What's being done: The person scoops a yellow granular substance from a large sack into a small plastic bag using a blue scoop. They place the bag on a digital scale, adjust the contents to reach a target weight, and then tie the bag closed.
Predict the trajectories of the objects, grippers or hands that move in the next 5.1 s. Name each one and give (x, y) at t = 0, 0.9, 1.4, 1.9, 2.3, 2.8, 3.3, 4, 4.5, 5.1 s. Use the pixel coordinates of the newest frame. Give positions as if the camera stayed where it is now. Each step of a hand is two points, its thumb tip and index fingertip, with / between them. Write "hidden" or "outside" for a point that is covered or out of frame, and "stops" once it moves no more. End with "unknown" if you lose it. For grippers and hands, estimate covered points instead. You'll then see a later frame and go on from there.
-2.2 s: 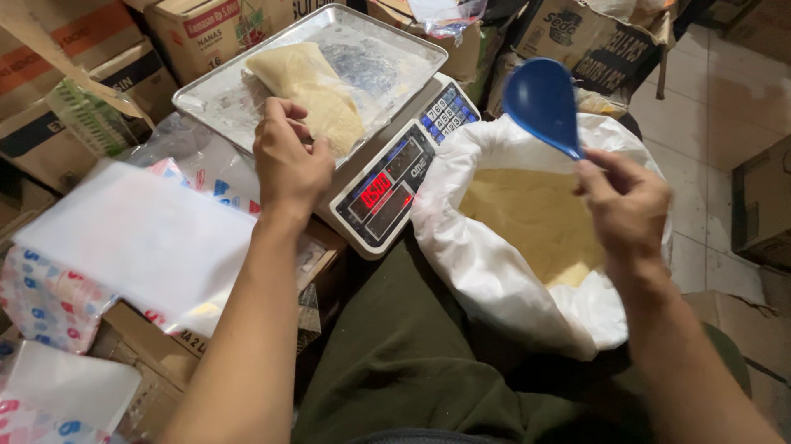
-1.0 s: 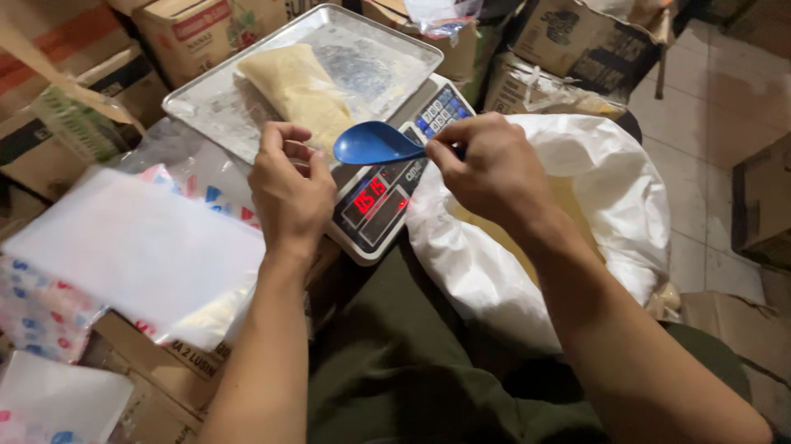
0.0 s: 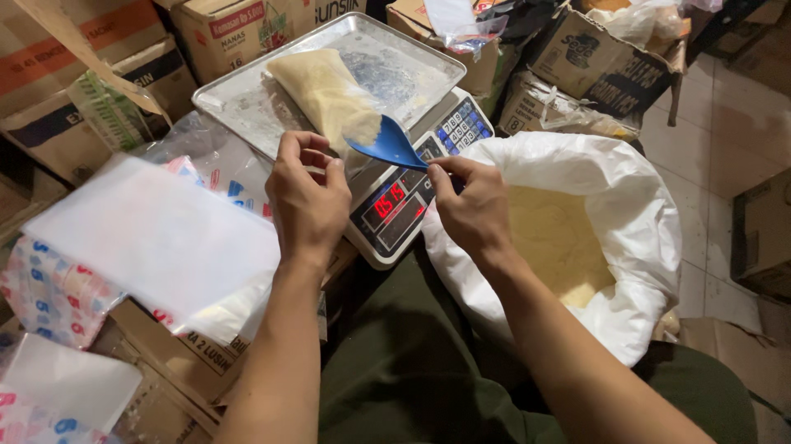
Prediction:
blue plastic scoop: (393, 146) (484, 161) (565, 256) (548, 261) (571, 283) stops
clear plastic bag of yellow granules: (324, 96) (324, 96) (324, 96) (324, 96) (324, 96) (321, 90) (333, 79) (338, 35) (341, 41) (338, 56)
left hand: (336, 159)/(323, 146) (347, 167)/(337, 155) (361, 172)/(351, 159) (351, 171)/(342, 159) (341, 157)/(323, 140) (352, 139)/(333, 123) (326, 86)/(318, 70) outside outside outside
right hand: (432, 167)/(429, 163) (537, 203)/(524, 198) (594, 283)/(583, 263) (574, 283)/(572, 282) (495, 174)/(494, 165) (389, 141)/(415, 155) (376, 77)/(383, 101) outside outside (335, 10)/outside

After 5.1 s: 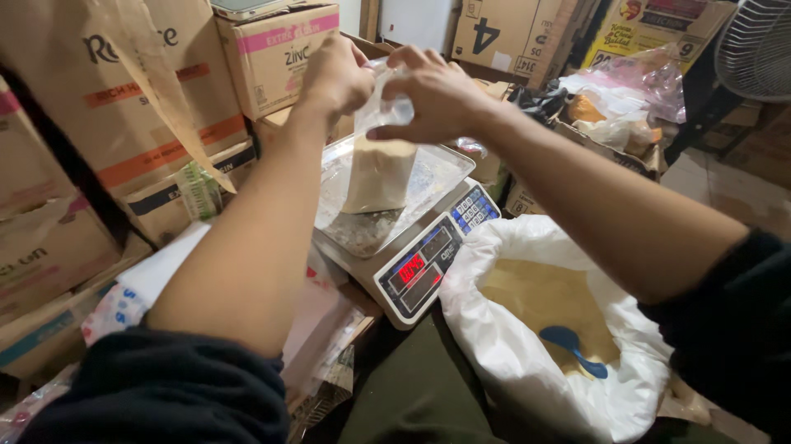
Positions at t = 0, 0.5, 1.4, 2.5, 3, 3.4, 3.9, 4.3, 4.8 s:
clear plastic bag of yellow granules: (381, 166) (380, 183) (483, 359) (538, 413) (531, 362) (571, 367) (537, 391) (534, 379) (559, 341)
left hand: (365, 74)/(366, 74) (376, 97)/(376, 99) (526, 296)/(512, 255) (594, 337)/(593, 354) (617, 324)/(606, 352) (696, 349)/(649, 367) (676, 357)/(633, 377) (601, 310)/(592, 337) (597, 321)/(589, 322)
right hand: (382, 140)/(389, 107) (386, 132)/(400, 140) (445, 210)/(493, 248) (621, 297)/(565, 293) (670, 269)/(675, 296) (764, 305)/outside outside (630, 335)/(615, 286) (643, 333)/(632, 331)

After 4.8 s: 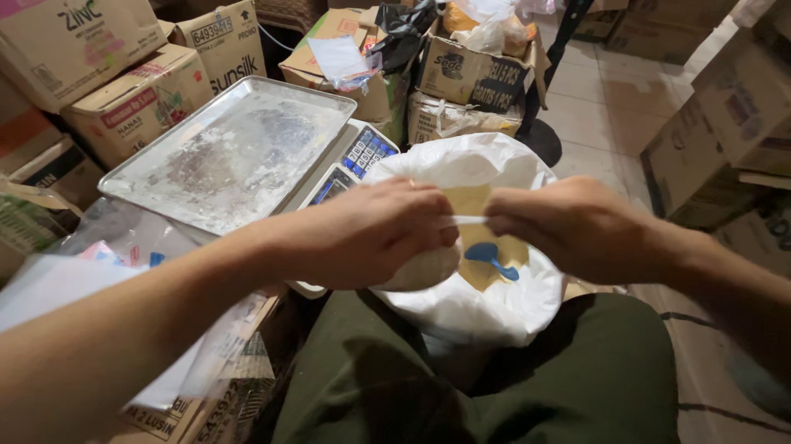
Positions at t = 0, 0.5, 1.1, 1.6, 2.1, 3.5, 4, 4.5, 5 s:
clear plastic bag of yellow granules: (420, 264) (592, 176) (366, 222) (375, 273) (353, 316) (348, 294) stops
left hand: (449, 233)/(450, 235) (581, 29)/(583, 29) (379, 150)/(383, 143) (371, 213)/(372, 191) (338, 252)/(334, 238) (342, 239)/(297, 200) (338, 221)/(306, 187) (339, 227)/(316, 188) (339, 236)/(345, 226)
right hand: (503, 230)/(499, 230) (535, 101)/(528, 106) (389, 173)/(382, 182) (397, 190)/(379, 200) (348, 237)/(336, 240) (352, 237)/(344, 224) (353, 234)/(354, 229) (353, 236)/(354, 232) (344, 217)/(349, 231)

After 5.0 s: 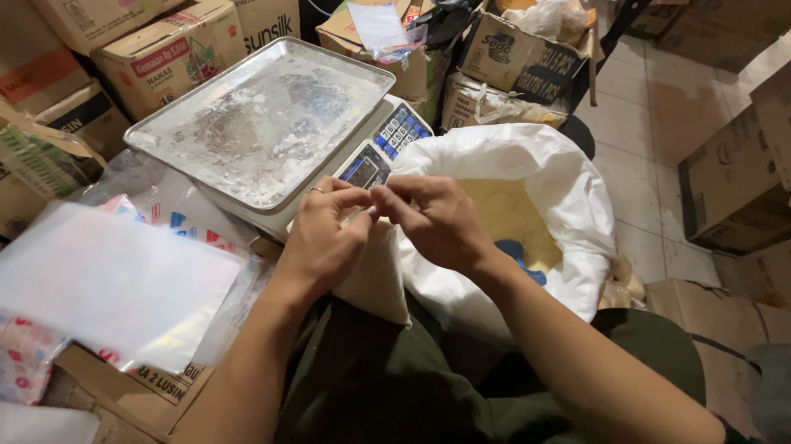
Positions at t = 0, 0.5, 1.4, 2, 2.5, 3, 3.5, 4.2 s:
clear plastic bag of yellow granules: (374, 274) (380, 271) (405, 279) (417, 296) (514, 306) (649, 338) (677, 345) (644, 298)
left hand: (369, 214)/(375, 203) (372, 215)/(385, 215) (377, 172)/(391, 171) (408, 185)/(415, 186) (540, 197)/(546, 199) (719, 248)/(703, 243) (754, 271)/(730, 276) (630, 287)/(610, 282)
right hand: (379, 194)/(381, 209) (392, 168)/(403, 207) (399, 314)/(392, 229) (420, 319)/(402, 262) (527, 314)/(497, 283) (677, 350)/(639, 324) (713, 347)/(679, 329) (654, 285)/(632, 286)

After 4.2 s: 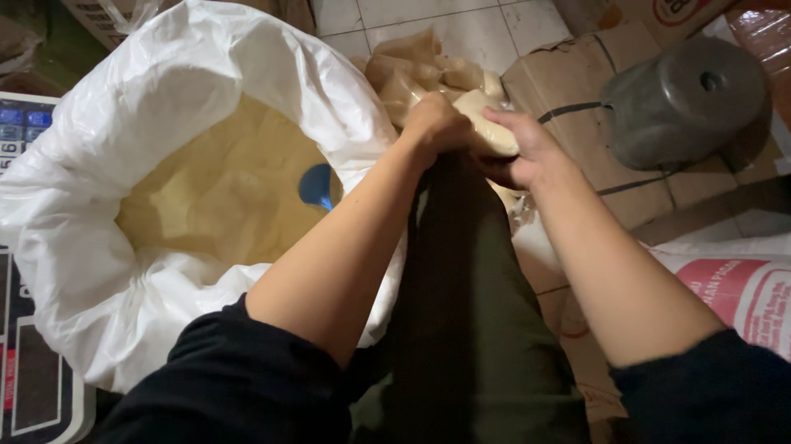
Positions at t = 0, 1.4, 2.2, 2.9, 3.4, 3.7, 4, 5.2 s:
left hand: (465, 123)/(448, 126) (451, 93)/(449, 81) (271, 202)/(287, 172) outside outside outside outside outside
right hand: (484, 107)/(468, 118) (481, 101)/(478, 92) (348, 159)/(338, 136) outside outside outside outside outside

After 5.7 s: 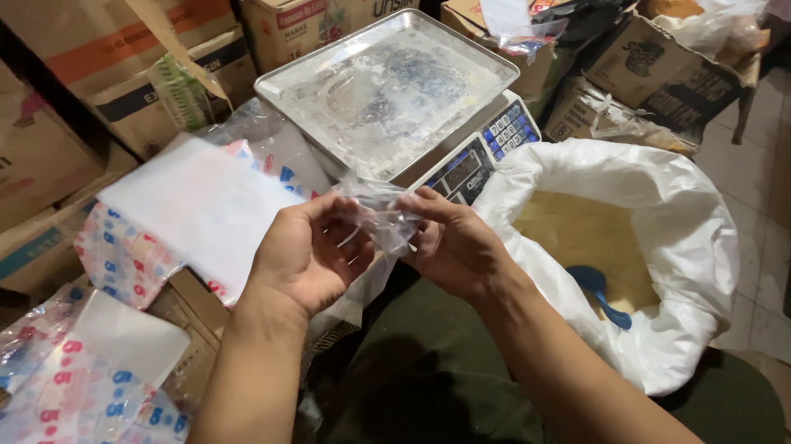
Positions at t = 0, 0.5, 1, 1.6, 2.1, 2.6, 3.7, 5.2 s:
empty clear plastic bag: (373, 220) (443, 207) (482, 208) (533, 195) (533, 205) (529, 194) (532, 193) (556, 203)
left hand: (333, 196)/(344, 204) (430, 205)/(407, 201) (437, 196)/(459, 177) (496, 203)/(517, 182) (493, 198)/(509, 186) (483, 191)/(497, 180) (487, 190)/(501, 180) (496, 201)/(516, 189)
right hand: (414, 202)/(412, 200) (480, 202)/(477, 196) (539, 206)/(536, 193) (507, 241)/(536, 220) (542, 231)/(614, 208) (535, 248)/(562, 204) (550, 268)/(532, 254) (544, 282)/(544, 255)

